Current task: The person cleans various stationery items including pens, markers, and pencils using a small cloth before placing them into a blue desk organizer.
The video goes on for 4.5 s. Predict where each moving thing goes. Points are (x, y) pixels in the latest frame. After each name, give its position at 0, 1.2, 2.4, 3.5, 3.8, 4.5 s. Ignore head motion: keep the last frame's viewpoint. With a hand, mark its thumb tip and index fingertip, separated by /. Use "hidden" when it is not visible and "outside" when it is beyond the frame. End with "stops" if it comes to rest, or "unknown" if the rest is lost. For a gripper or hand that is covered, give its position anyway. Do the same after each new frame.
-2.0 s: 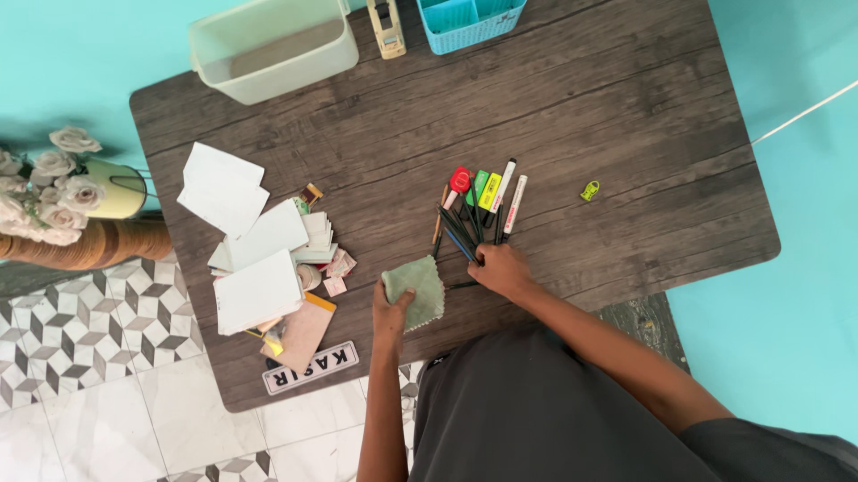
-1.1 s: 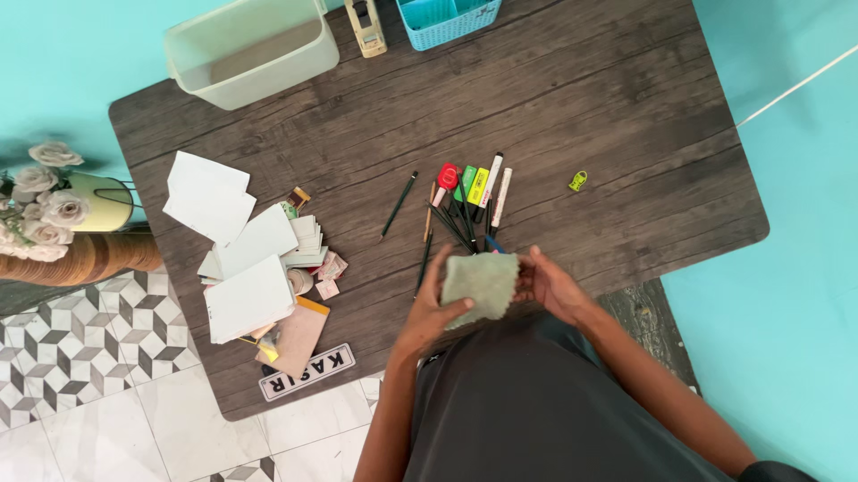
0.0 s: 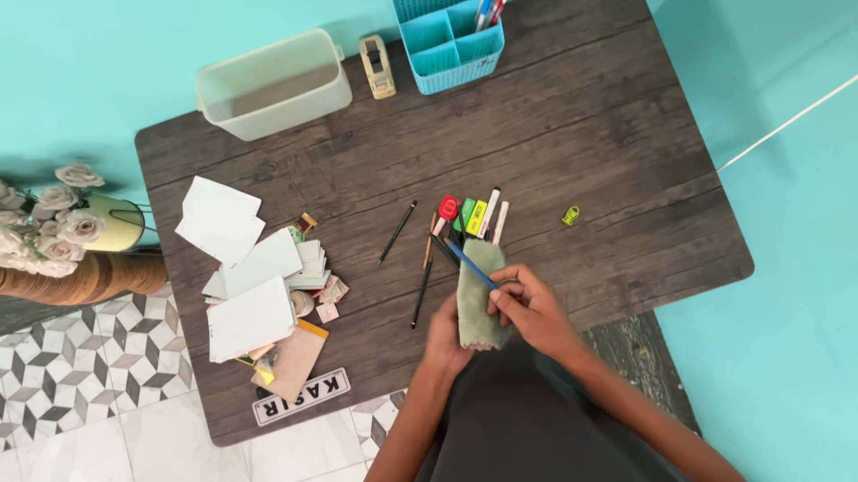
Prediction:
small green cloth: (480, 295) (499, 248) (528, 276) (527, 263) (543, 291) (506, 305)
blue pencil: (472, 265) (521, 254) (619, 168) hidden hidden (539, 152)
left hand: (461, 289)/(480, 291) (485, 252)/(498, 243) (519, 269)/(538, 262) (519, 245)/(534, 244) (540, 263)/(548, 274) (492, 289)/(493, 285)
right hand: (494, 296)/(489, 283) (543, 275)/(539, 264) (622, 203)/(628, 196) (568, 240)/(561, 223) (545, 243)/(540, 237) (567, 127)/(565, 126)

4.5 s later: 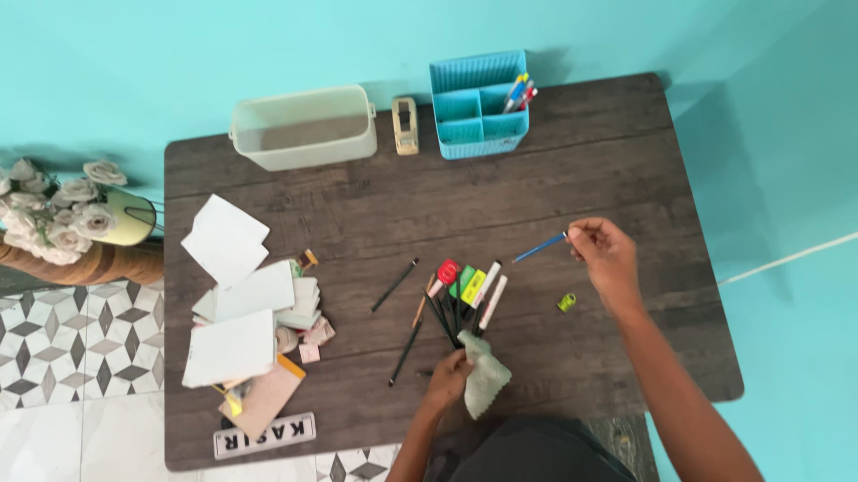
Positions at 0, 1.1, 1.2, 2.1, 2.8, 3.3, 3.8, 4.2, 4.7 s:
small green cloth: (484, 374) (473, 366) (473, 366) (473, 366) (473, 366) (473, 366) (467, 367) (462, 366) (485, 348)
light brown wooden pencil: (422, 301) (422, 301) (422, 301) (422, 301) (418, 305) (405, 304) (497, 313) (502, 323) (485, 327)
black pencil: (405, 353) hidden hidden hidden hidden (432, 352) (412, 366) stops
left hand: (472, 360)/(474, 354) (454, 135)/(446, 112) (453, 134)/(446, 110) (415, 324)/(407, 314) (414, 328)/(407, 323) (425, 322)/(422, 321) (471, 336)/(436, 330) (461, 361)/(450, 341) (488, 360)/(493, 342)
right hand: (571, 231)/(570, 229) (435, 92)/(438, 87) (435, 88)/(437, 82) (545, 324)/(540, 319) (520, 353)/(512, 348) (505, 355)/(499, 348) (512, 345)/(502, 344) (519, 354)/(509, 356) (503, 362)/(496, 371)

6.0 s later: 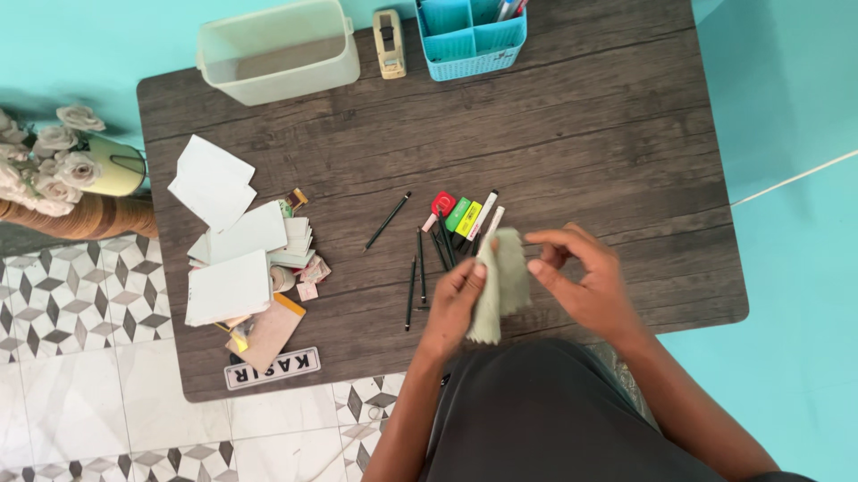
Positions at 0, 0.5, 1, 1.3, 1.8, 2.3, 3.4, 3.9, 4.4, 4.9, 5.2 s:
small green cloth: (500, 284) (514, 319) (485, 270) (450, 259) (485, 256) (516, 314) (470, 277) (493, 300) stops
light brown wooden pencil: (497, 245) (533, 267) (485, 244) (463, 274) (457, 235) hidden (487, 292) (525, 246) (490, 76) (427, 8) (418, 11)
left hand: (482, 267)/(499, 274) (504, 297)/(514, 308) (466, 268)/(485, 255) (421, 250)/(445, 240) (457, 254)/(479, 248) (510, 288)/(512, 303) (445, 265)/(465, 264) (470, 282)/(469, 276) (449, 167)/(447, 164) (439, 54)/(423, 28) (442, 57)/(426, 31)
right hand: (532, 267)/(530, 247) (542, 261)/(540, 253) (510, 271)/(508, 258) (488, 302)/(486, 296) (491, 292)/(490, 276) (524, 271)/(517, 257) (502, 315)/(508, 309) (550, 247)/(550, 241) (501, 72)/(500, 54) outside (416, 3)/outside

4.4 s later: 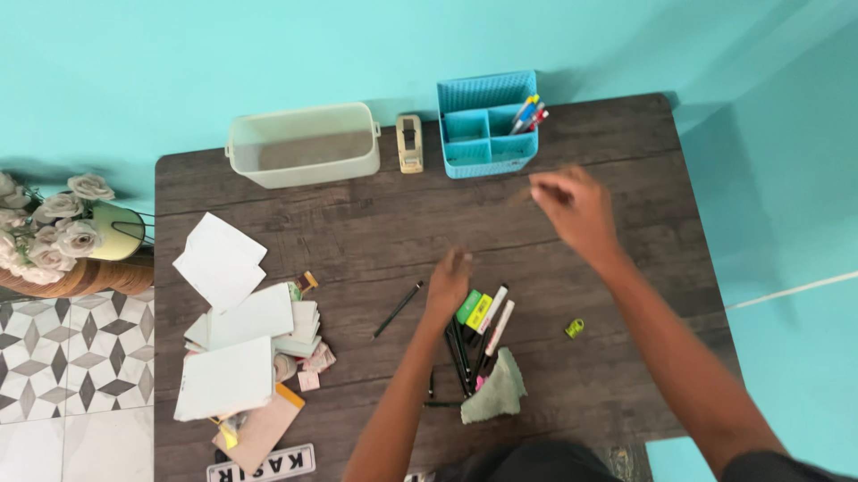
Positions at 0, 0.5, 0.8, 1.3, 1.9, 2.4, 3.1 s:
light brown wooden pencil: (524, 194) (459, 116) (448, 114) (445, 122) stops
black pencil: (397, 309) hidden hidden hidden (395, 313) (516, 365) (563, 360)
left hand: (467, 259)/(463, 253) (464, 153)/(450, 128) (465, 154)/(452, 129) (447, 193)/(434, 169) (397, 321)/(390, 316) (516, 358)/(512, 351) (495, 388)/(484, 375)
right hand: (536, 194)/(537, 179) (460, 106)/(458, 96) (448, 109)/(447, 98) (492, 155)/(492, 148) (559, 370)/(552, 363) (524, 383)/(516, 368) (563, 385)/(553, 376)

